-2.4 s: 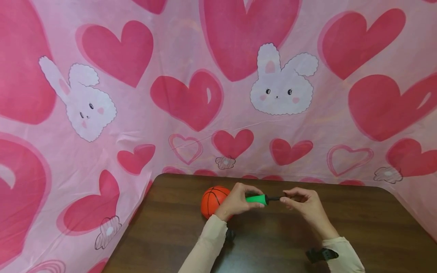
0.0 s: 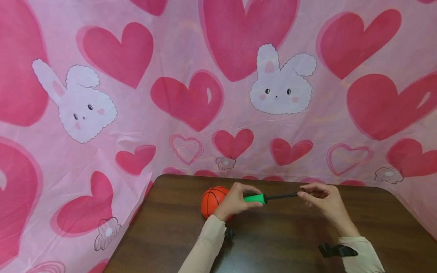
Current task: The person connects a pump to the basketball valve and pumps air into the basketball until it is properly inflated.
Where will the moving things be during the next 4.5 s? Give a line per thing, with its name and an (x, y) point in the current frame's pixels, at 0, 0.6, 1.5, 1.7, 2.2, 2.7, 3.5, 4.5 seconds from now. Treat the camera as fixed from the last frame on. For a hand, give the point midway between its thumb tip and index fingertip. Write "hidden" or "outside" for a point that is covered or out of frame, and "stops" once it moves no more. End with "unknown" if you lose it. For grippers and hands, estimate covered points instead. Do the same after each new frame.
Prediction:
right hand: (300, 194) (278, 200) (275, 202) (277, 202) (296, 196) (303, 195) (285, 199) (275, 202)

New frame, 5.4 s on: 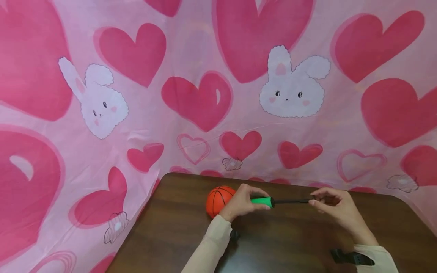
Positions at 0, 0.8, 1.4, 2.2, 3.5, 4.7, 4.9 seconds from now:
right hand: (311, 201) (307, 201) (283, 206) (282, 206) (310, 200) (282, 206) (282, 206)

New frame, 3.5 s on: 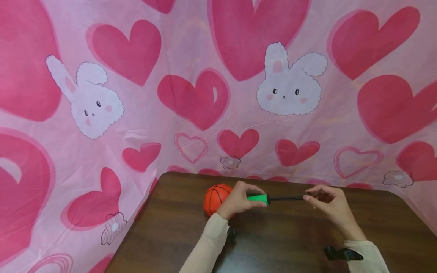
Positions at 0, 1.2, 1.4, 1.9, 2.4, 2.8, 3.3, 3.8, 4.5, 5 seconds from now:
right hand: (308, 198) (280, 204) (280, 204) (298, 201) (311, 199) (303, 201) (281, 205) (281, 205) (302, 202) (312, 200)

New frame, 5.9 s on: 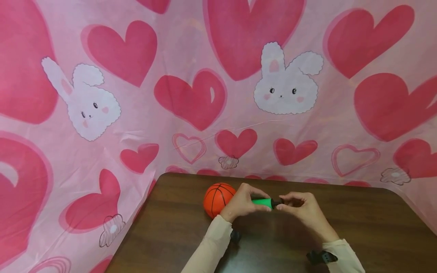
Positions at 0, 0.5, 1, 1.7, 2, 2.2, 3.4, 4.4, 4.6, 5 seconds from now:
right hand: (279, 204) (280, 205) (297, 206) (314, 205) (305, 205) (291, 206) (288, 208) (314, 208) (311, 206) (290, 206)

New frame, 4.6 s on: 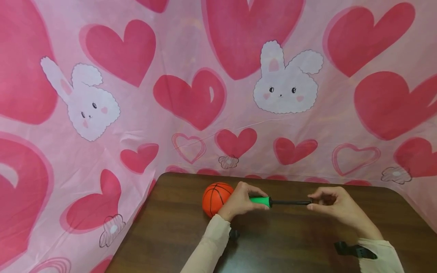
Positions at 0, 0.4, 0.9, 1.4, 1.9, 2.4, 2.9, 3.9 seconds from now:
right hand: (311, 206) (290, 205) (280, 207) (283, 208) (309, 206) (308, 204) (283, 206) (288, 207)

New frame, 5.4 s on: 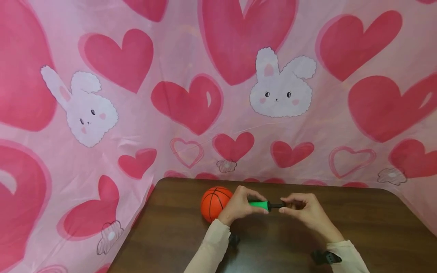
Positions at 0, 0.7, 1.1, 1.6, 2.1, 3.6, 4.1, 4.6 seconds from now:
right hand: (281, 207) (276, 209) (280, 211) (306, 206) (305, 205) (288, 210) (310, 209) (299, 207)

